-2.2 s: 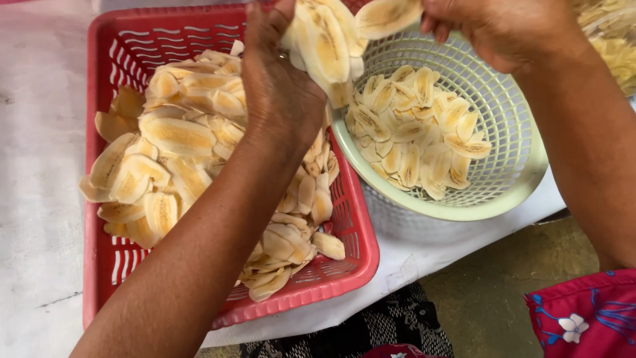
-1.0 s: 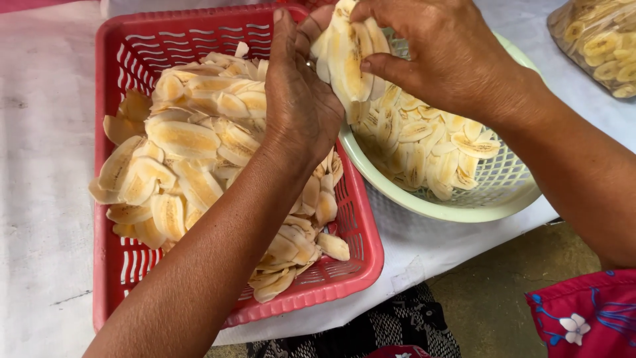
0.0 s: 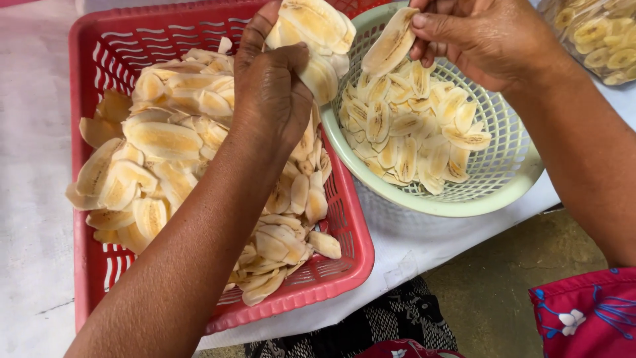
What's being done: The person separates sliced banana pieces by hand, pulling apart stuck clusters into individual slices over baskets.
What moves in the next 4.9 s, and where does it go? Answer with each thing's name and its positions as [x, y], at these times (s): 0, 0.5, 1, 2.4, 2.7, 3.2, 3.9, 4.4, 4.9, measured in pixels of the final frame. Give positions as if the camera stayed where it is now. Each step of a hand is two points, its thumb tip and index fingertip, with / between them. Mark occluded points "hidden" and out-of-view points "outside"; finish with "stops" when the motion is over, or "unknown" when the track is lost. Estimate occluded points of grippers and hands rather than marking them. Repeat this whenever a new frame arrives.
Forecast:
bunch of stuck banana slices: [310, 42] [316, 43] [326, 37] [310, 33] [329, 38] [335, 50] [323, 44] [302, 36] [314, 40]
long seeded banana slice: [390, 42] [391, 77] hidden [393, 78] stops
oval banana slice: [318, 78] [323, 76] [337, 69] [376, 137] stops
wide banana slice: hidden hidden hidden hidden [324, 24] [337, 33] [371, 30] [425, 25] [413, 140]
left hand: [302, 48]/[282, 2] [304, 44]/[286, 3] [317, 34]/outside [296, 30]/outside [306, 29]/outside [338, 66]/[314, 13] [336, 42]/[303, 10] [304, 32]/outside [317, 41]/[280, 8]
right hand: [422, 21]/[418, 18] [412, 78]/[402, 60] [370, 87]/[353, 66] [408, 120]/[396, 118] [404, 32]/[393, 25] [379, 44]/[383, 41] [424, 34]/[421, 25] [456, 31]/[453, 24] [430, 133]/[423, 130]

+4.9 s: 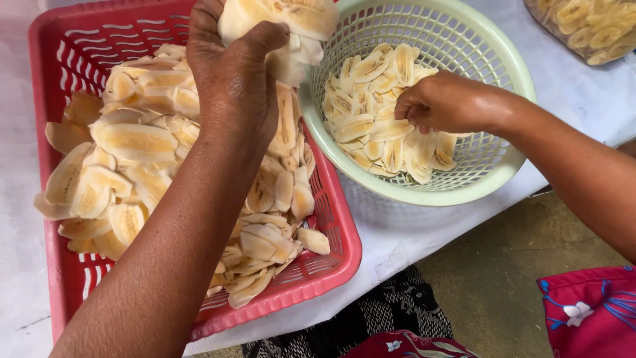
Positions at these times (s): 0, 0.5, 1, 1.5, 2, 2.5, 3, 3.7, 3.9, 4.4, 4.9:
bunch of stuck banana slices: [278, 30] [310, 45] [293, 43] [321, 50] [326, 49] [329, 44] [309, 49] [324, 52] [336, 56] [321, 45] [314, 35]
thin oval banana slice: [306, 14] [344, 32] [387, 40] [387, 97] [387, 97] [387, 97] [387, 97] [387, 97] hidden hidden hidden
pale banana slice: hidden hidden hidden hidden [374, 64] [377, 64] [381, 64] [420, 138] stops
broad banana slice: hidden hidden hidden hidden hidden [351, 44] [336, 65] [351, 72] [363, 78] [379, 77] [393, 79]
left hand: [281, 31]/outside [317, 52]/[282, 10] [313, 44]/[272, 9] [311, 42]/[300, 7] [325, 53]/[303, 9] [336, 65]/[308, 14] [310, 57]/[288, 13] [326, 66]/[304, 16] [339, 71]/[316, 22] [341, 70]/[317, 19] [339, 63]/[317, 13]
right hand: [409, 121]/[403, 119] [405, 75]/[387, 56] [423, 39]/[423, 36] [413, 82]/[400, 63] [395, 69]/[390, 55] [385, 62]/[377, 43] [408, 62]/[402, 50] [426, 125]/[411, 118] [412, 94]/[397, 91] [420, 82]/[414, 72] [433, 78]/[428, 71]

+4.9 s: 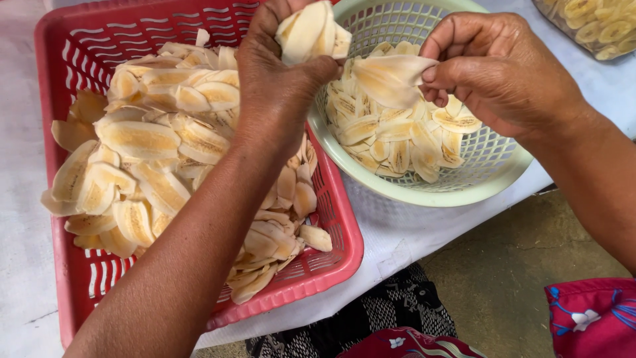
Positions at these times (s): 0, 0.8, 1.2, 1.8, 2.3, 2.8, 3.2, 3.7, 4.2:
bunch of stuck banana slices: [313, 35] [336, 43] [326, 40] [302, 32] [308, 41] [316, 40] [324, 40] [315, 35] [319, 41]
broad banana slice: [392, 79] [387, 96] stops
curled pale banana slice: hidden [400, 52] [400, 60] [415, 55] [417, 106] stops
small pale banana slice: hidden hidden hidden hidden [334, 55] [341, 54] [376, 56] [412, 56] [415, 80]
left hand: [338, 63]/[315, 13] [355, 52]/[339, 23] [339, 44]/[322, 19] [310, 40]/[292, 16] [315, 51]/[297, 22] [327, 53]/[313, 21] [332, 51]/[317, 17] [294, 19]/[294, 8] [277, 21]/[299, 4]
right hand: [432, 78]/[427, 70] [426, 62]/[419, 51] [429, 74]/[422, 66] [438, 57]/[433, 56] [439, 106]/[435, 105] [436, 89]/[422, 76] [404, 61]/[405, 53] [431, 55]/[426, 55] [438, 95]/[416, 88]

